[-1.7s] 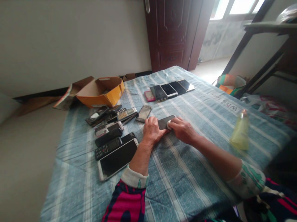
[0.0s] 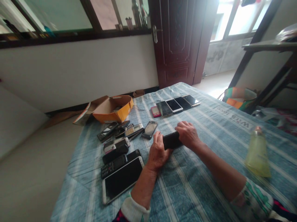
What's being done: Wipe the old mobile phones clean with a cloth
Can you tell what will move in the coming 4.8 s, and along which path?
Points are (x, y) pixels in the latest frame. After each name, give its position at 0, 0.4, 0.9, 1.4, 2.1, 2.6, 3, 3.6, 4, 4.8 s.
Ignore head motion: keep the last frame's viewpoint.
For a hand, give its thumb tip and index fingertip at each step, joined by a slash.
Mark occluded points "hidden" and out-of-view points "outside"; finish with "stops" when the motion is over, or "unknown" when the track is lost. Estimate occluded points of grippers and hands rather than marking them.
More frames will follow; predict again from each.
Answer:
small white cloth: hidden hidden hidden (187, 130) (186, 129) (186, 133) (188, 133) (188, 131) (188, 130) (183, 136)
left hand: (170, 147)/(165, 135) (170, 147)/(165, 135) (170, 148)/(165, 135) (170, 148)/(166, 136) (171, 148)/(166, 136) (171, 147)/(165, 142) (171, 145)/(166, 142) (169, 139)/(167, 141) (168, 139)/(166, 140) (168, 138)/(165, 139)
right hand: (178, 130)/(176, 134) (167, 136)/(167, 139) (185, 129)/(180, 129) (189, 128)/(184, 128) (185, 129)/(182, 131) (187, 134)/(184, 135) (188, 131)/(184, 130) unknown

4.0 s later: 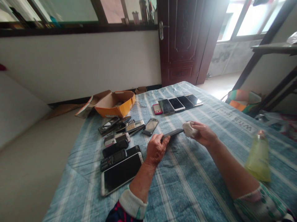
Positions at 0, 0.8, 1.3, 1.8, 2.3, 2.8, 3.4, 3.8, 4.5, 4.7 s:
small white cloth: (189, 129) (183, 135) (181, 127) (181, 128) (175, 134) (172, 133) (169, 133) (169, 137) (182, 132) (182, 133)
left hand: (169, 137)/(166, 138) (168, 136)/(165, 137) (169, 137)/(165, 138) (169, 137)/(166, 139) (172, 144)/(166, 139) (172, 145)/(164, 132) (172, 145)/(163, 130) (172, 145)/(164, 131) stops
right hand: (189, 126)/(187, 122) (182, 130)/(178, 126) (183, 128)/(177, 127) (182, 130)/(176, 132) (177, 135)/(174, 139) (171, 139)/(171, 144) (169, 136)/(168, 139) (172, 140)/(171, 144) (182, 130)/(180, 126) (182, 131)/(180, 126)

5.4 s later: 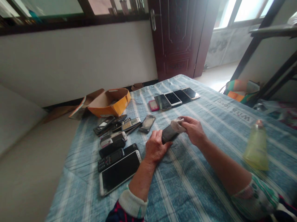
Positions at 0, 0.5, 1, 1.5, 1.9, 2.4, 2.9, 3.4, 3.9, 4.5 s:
small white cloth: (178, 126) (172, 129) (166, 131) hidden hidden hidden hidden hidden hidden hidden
left hand: (171, 143)/(164, 134) (170, 142)/(164, 135) (171, 141)/(164, 135) (168, 140)/(160, 127) stops
right hand: (179, 122)/(177, 119) (176, 132)/(169, 128) (170, 137)/(168, 139) (164, 137)/(163, 141) (171, 132)/(167, 135) (173, 129)/(170, 132) (173, 129)/(170, 131) (172, 130)/(169, 133) (173, 130)/(170, 133) (171, 133)/(168, 136)

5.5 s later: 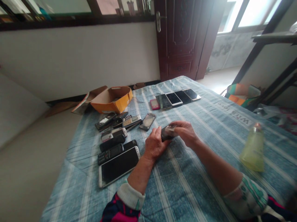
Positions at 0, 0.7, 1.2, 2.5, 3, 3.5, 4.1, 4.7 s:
small white cloth: (171, 131) (175, 129) (170, 127) hidden (163, 132) (166, 126) (166, 126) (166, 129)
left hand: (170, 140)/(162, 127) (173, 140)/(164, 133) (171, 140)/(164, 134) (166, 138)/(162, 128) stops
right hand: (172, 130)/(168, 127) (174, 123)/(173, 121) (175, 129)/(168, 126) (166, 135)/(163, 139) (166, 133)/(164, 136) (170, 129)/(166, 132) (170, 129)/(167, 133) (172, 131)/(168, 134)

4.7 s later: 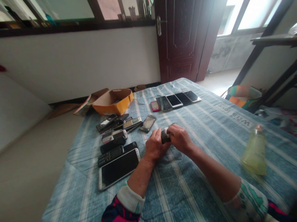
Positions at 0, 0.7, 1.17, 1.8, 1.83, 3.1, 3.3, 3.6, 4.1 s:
dark grey smartphone: (167, 135) (168, 134) (168, 134) (169, 133) (168, 134) (172, 130) (172, 130) (169, 133) (171, 130)
small white cloth: (166, 131) (172, 129) (169, 130) (166, 133) (167, 130) (162, 133) (162, 136) (166, 133) (165, 135)
right hand: (172, 133)/(168, 136) (176, 131)/(171, 132) (174, 132)/(169, 132) (173, 135)/(167, 136) (174, 134)/(168, 134) (168, 135)/(164, 138) (166, 140)/(163, 143) (173, 135)/(167, 138) (170, 139)/(166, 142)

